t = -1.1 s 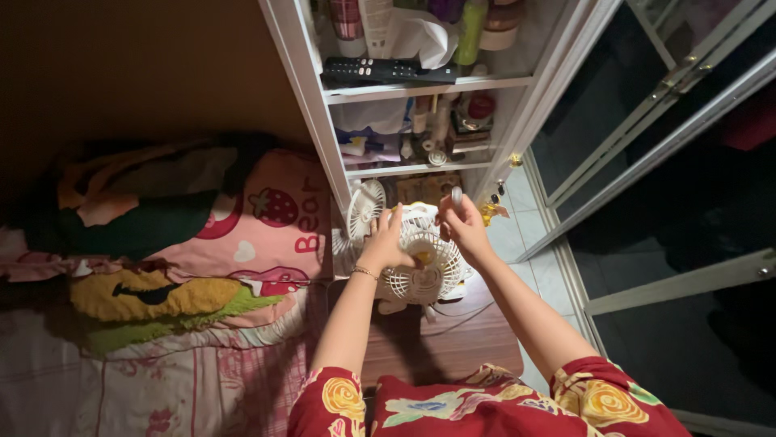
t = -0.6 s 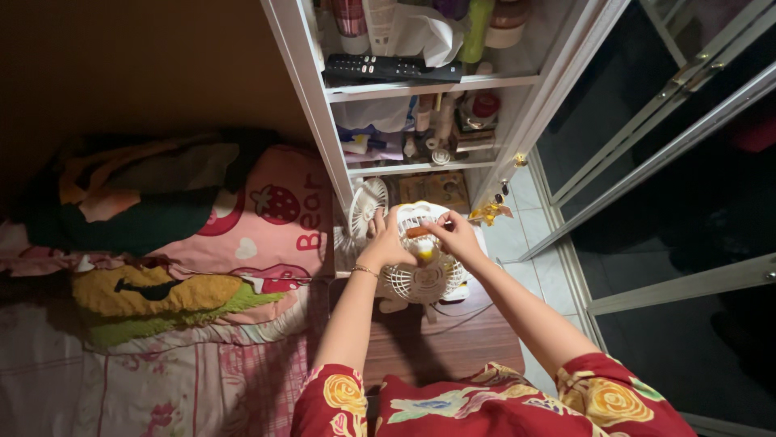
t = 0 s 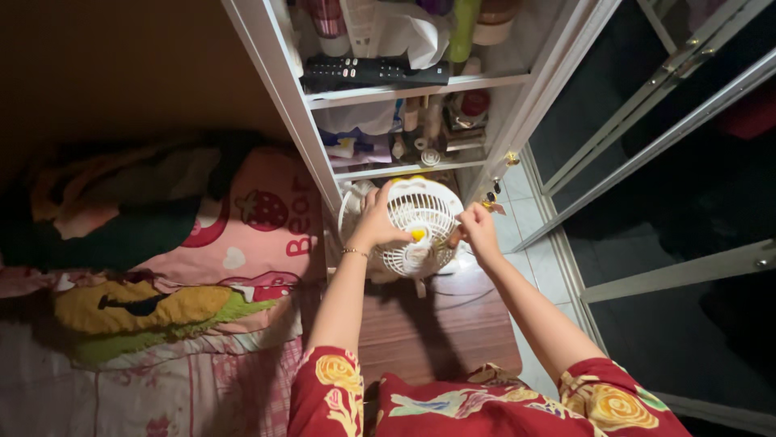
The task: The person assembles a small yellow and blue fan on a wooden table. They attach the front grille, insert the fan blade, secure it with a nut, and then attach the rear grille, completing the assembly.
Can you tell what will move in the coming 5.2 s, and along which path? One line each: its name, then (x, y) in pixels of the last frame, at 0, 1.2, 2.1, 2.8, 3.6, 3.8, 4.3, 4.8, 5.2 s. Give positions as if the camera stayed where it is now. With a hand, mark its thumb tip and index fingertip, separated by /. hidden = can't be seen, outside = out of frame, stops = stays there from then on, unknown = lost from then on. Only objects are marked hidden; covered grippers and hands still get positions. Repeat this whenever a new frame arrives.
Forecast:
orange-handled screwdriver: (466, 226) (439, 219) hidden (423, 205) (419, 202) (421, 210) (423, 208) (424, 205) (417, 208)
left hand: (409, 240)/(391, 180) (410, 236)/(385, 178) (386, 227)/(398, 180) (401, 220)/(387, 183) (393, 225)/(404, 179) (396, 225)/(403, 179) (393, 229)/(406, 178) (403, 230)/(401, 178) (395, 226)/(402, 177)
right hand: (461, 215)/(470, 222) (436, 226)/(438, 215) (419, 209)/(424, 201) (422, 209)/(433, 201) (421, 199)/(420, 194) (422, 198)/(422, 200) (418, 213)/(426, 205) (427, 201)/(424, 207) (417, 199)/(417, 202)

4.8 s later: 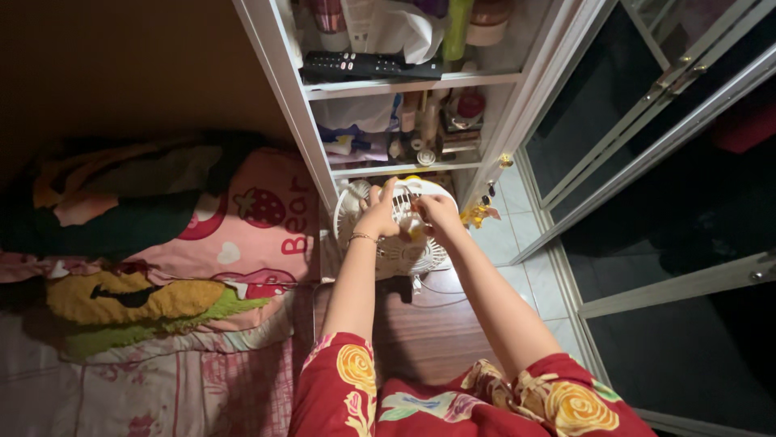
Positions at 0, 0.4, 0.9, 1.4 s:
left hand: (394, 232)/(394, 180) (386, 228)/(394, 179) (378, 227)/(395, 181) (398, 233)/(392, 179)

